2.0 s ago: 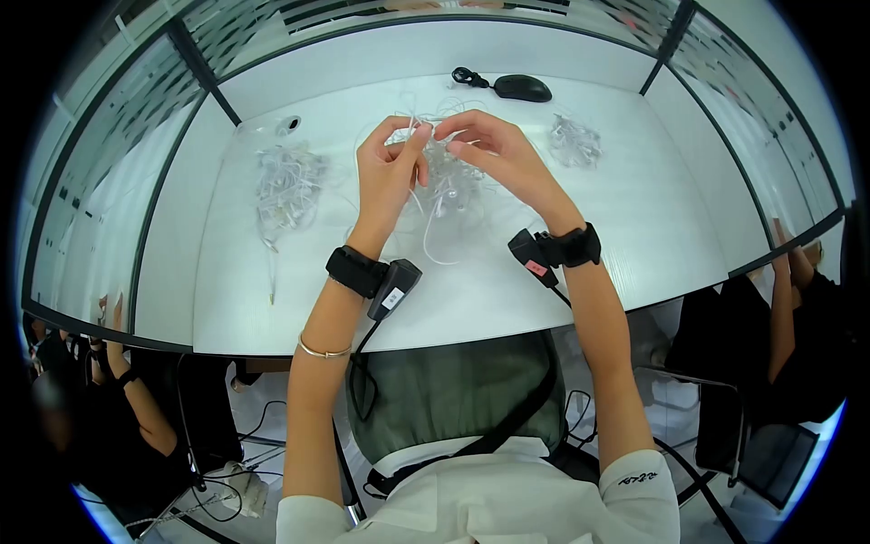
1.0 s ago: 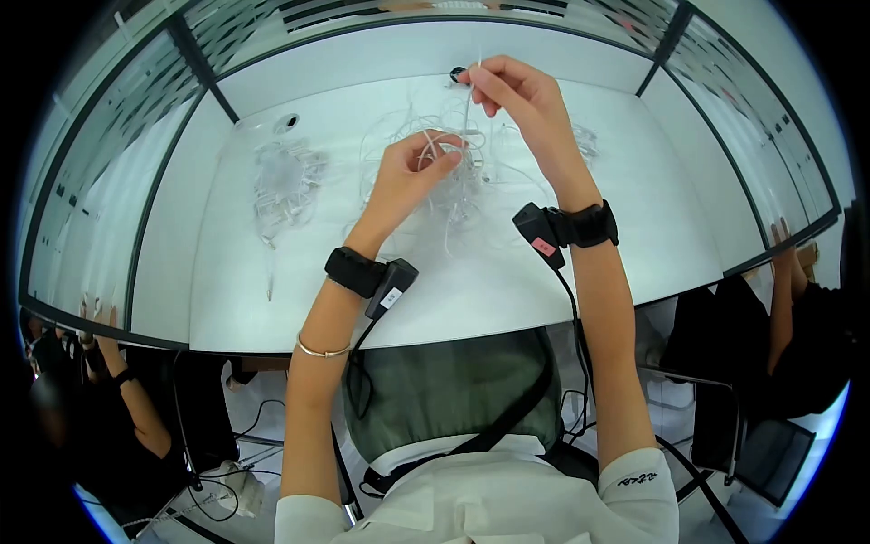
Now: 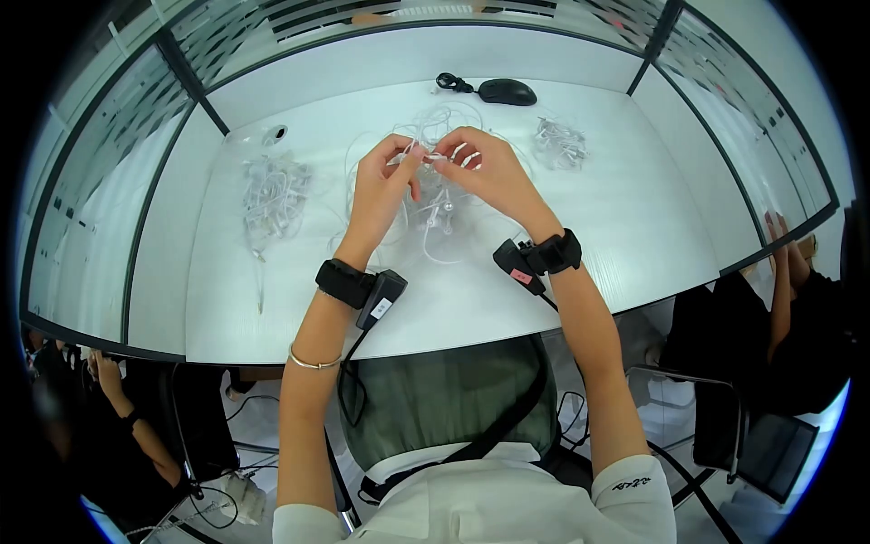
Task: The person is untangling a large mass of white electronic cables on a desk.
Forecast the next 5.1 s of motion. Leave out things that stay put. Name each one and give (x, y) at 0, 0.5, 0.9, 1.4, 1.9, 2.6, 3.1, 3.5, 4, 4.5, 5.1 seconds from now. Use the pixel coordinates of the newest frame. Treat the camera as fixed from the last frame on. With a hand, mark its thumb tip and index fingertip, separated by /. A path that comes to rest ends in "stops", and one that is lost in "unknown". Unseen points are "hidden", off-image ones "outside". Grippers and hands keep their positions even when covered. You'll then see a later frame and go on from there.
large tangle of white earphone cables: (435, 184) (426, 191) (424, 186) (404, 182) (391, 188) (387, 180) (387, 175) (409, 169) (420, 169) (444, 169) (445, 172)
left hand: (419, 145)/(423, 152) (409, 146)/(417, 152) (400, 131)/(413, 133) (306, 120)/(330, 128) (257, 146)/(274, 149) (228, 146)/(240, 145) (301, 136)/(300, 130) (383, 160)/(401, 130) (406, 168)/(404, 125) (441, 184)/(446, 138) (429, 195)/(437, 152)
right hand: (435, 164)/(439, 155) (428, 178)/(430, 165) (434, 152)/(441, 161) (666, 99)/(651, 99) (752, 168)/(753, 169) (796, 184)/(790, 185) (694, 101)/(687, 101) (428, 170)/(438, 139) (454, 139)/(463, 129) (487, 120)/(494, 104) (521, 106)/(528, 99)

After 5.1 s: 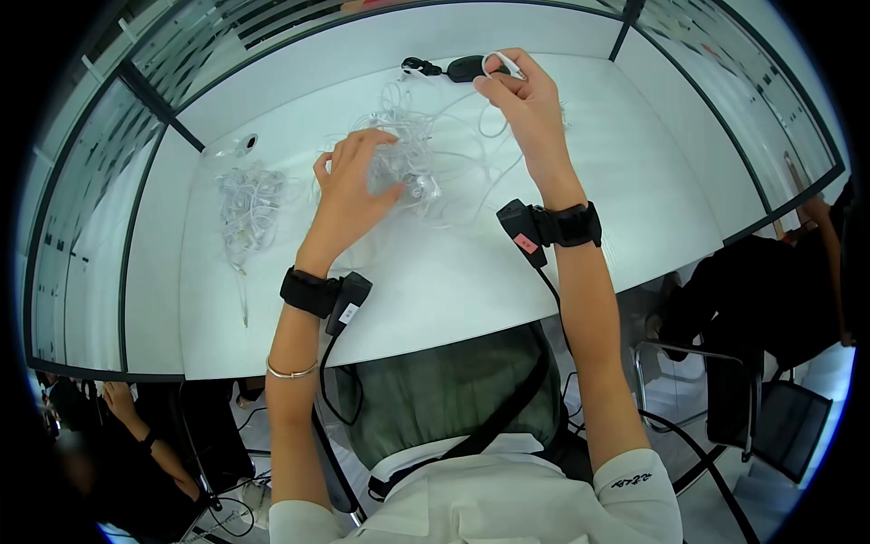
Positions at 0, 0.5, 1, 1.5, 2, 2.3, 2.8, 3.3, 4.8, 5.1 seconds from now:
large tangle of white earphone cables: (404, 163) (403, 157) (403, 171) (401, 175) (396, 181) (397, 181) (388, 178) (394, 175) stops
left hand: (393, 188)/(394, 143) (402, 187)/(393, 172) (389, 185)/(402, 170) (403, 179)/(393, 183) (397, 177)/(395, 163) (393, 169)/(391, 167) (373, 157)/(372, 155) (378, 156)/(377, 155) (375, 150)/(362, 146) (377, 159)/(368, 149)
right hand: (476, 81)/(484, 72) (429, 130)/(442, 124) (405, 159)/(426, 168) (429, 99)/(436, 144) (407, 120)/(423, 162) (416, 114)/(423, 152) (397, 161)/(394, 138) (409, 170)/(402, 139) (389, 155)/(393, 125) (396, 151)/(398, 121)

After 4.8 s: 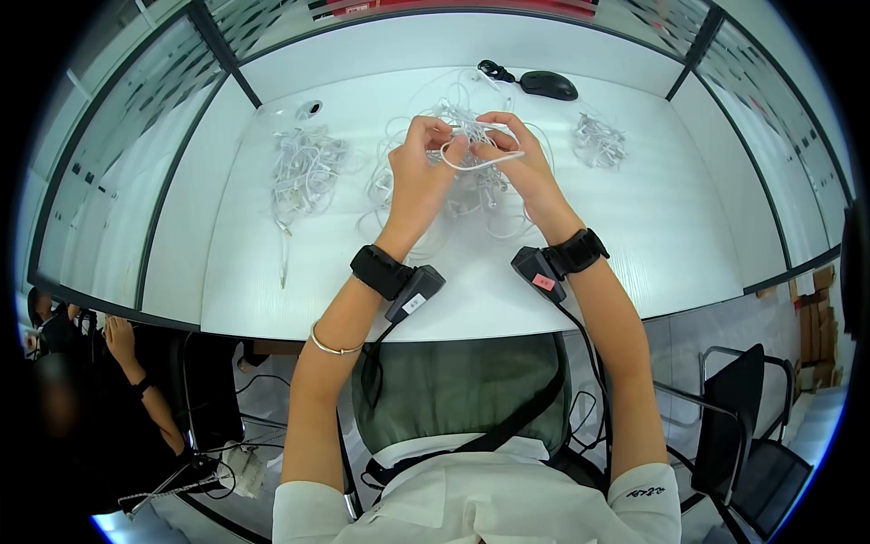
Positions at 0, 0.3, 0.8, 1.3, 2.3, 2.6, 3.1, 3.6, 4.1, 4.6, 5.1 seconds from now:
left hand: (460, 140)/(446, 134) (457, 149)/(449, 137) (455, 148)/(450, 143) (459, 155)/(456, 145) (452, 153)/(449, 136) (452, 150)/(452, 138) (456, 148)/(459, 144) (471, 165)/(465, 153) (438, 124)/(429, 133) (436, 125)/(432, 140) (425, 119)/(420, 127)
right hand: (473, 147)/(478, 120) (478, 145)/(482, 117) (469, 151)/(478, 128) (474, 160)/(478, 130) (469, 166)/(469, 142) (480, 159)/(480, 127) (482, 157)/(477, 130) (484, 154)/(481, 127) (486, 150)/(480, 136) (543, 111)/(532, 121) (479, 151)/(487, 133)

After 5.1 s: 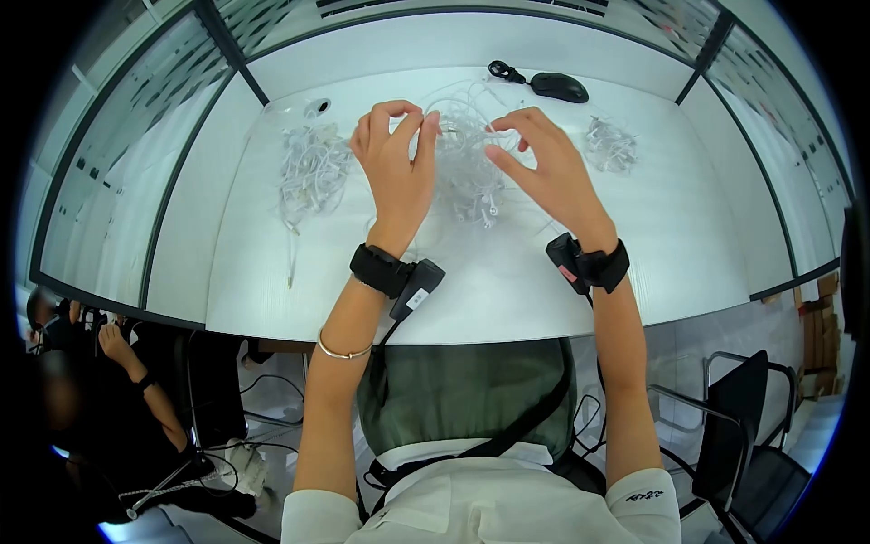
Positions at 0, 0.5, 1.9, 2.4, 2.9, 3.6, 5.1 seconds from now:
left hand: (437, 119)/(432, 128) (465, 135)/(451, 119) (438, 140)/(422, 136) (439, 134)/(424, 118) (436, 144)/(427, 122) (430, 132)/(415, 125) (456, 155)/(465, 124)
right hand: (492, 153)/(500, 135) (462, 146)/(469, 142) (565, 100)/(557, 106) (535, 111)/(508, 150) (517, 131)/(506, 140) (575, 98)/(570, 102) (486, 158)/(482, 140)

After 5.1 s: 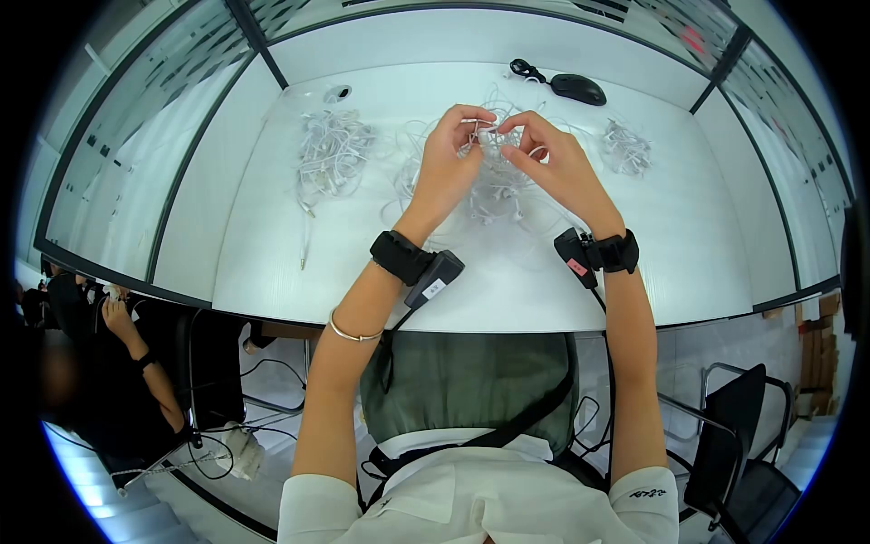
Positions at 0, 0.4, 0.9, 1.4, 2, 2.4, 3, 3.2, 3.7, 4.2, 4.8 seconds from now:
left hand: (479, 147)/(490, 117) (489, 136)/(488, 123) (476, 130)/(477, 119) (477, 132)/(476, 117) (493, 144)/(489, 121) (478, 141)/(484, 115) (514, 145)/(495, 137) (506, 144)/(488, 133) (488, 141)/(483, 132) (453, 131)/(449, 122) (474, 124)/(466, 120)
right hand: (508, 152)/(505, 134) (513, 142)/(508, 125) (518, 133)/(513, 126) (504, 147)/(505, 129) (504, 146)/(512, 140) (502, 140)/(507, 135) (510, 144)/(511, 133) (512, 142)/(511, 130) (502, 145)/(502, 136) (522, 118)/(515, 124) (525, 118)/(514, 117)

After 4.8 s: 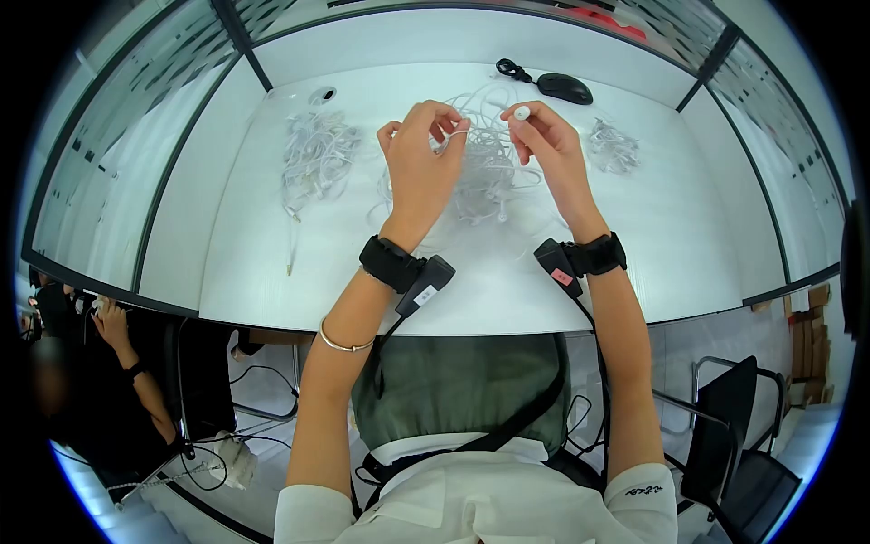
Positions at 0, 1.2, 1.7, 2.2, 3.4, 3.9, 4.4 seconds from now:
left hand: (464, 127)/(455, 122) (466, 124)/(478, 139) (451, 122)/(478, 142) (476, 134)/(490, 122) (453, 112)/(454, 115) (466, 122)/(464, 149) (470, 141)/(479, 126)
right hand: (515, 120)/(504, 119) (497, 135)/(482, 121) (493, 146)/(484, 130) (514, 126)/(514, 125) (515, 125)/(518, 134) (507, 133)/(501, 123) (526, 126)/(516, 106)

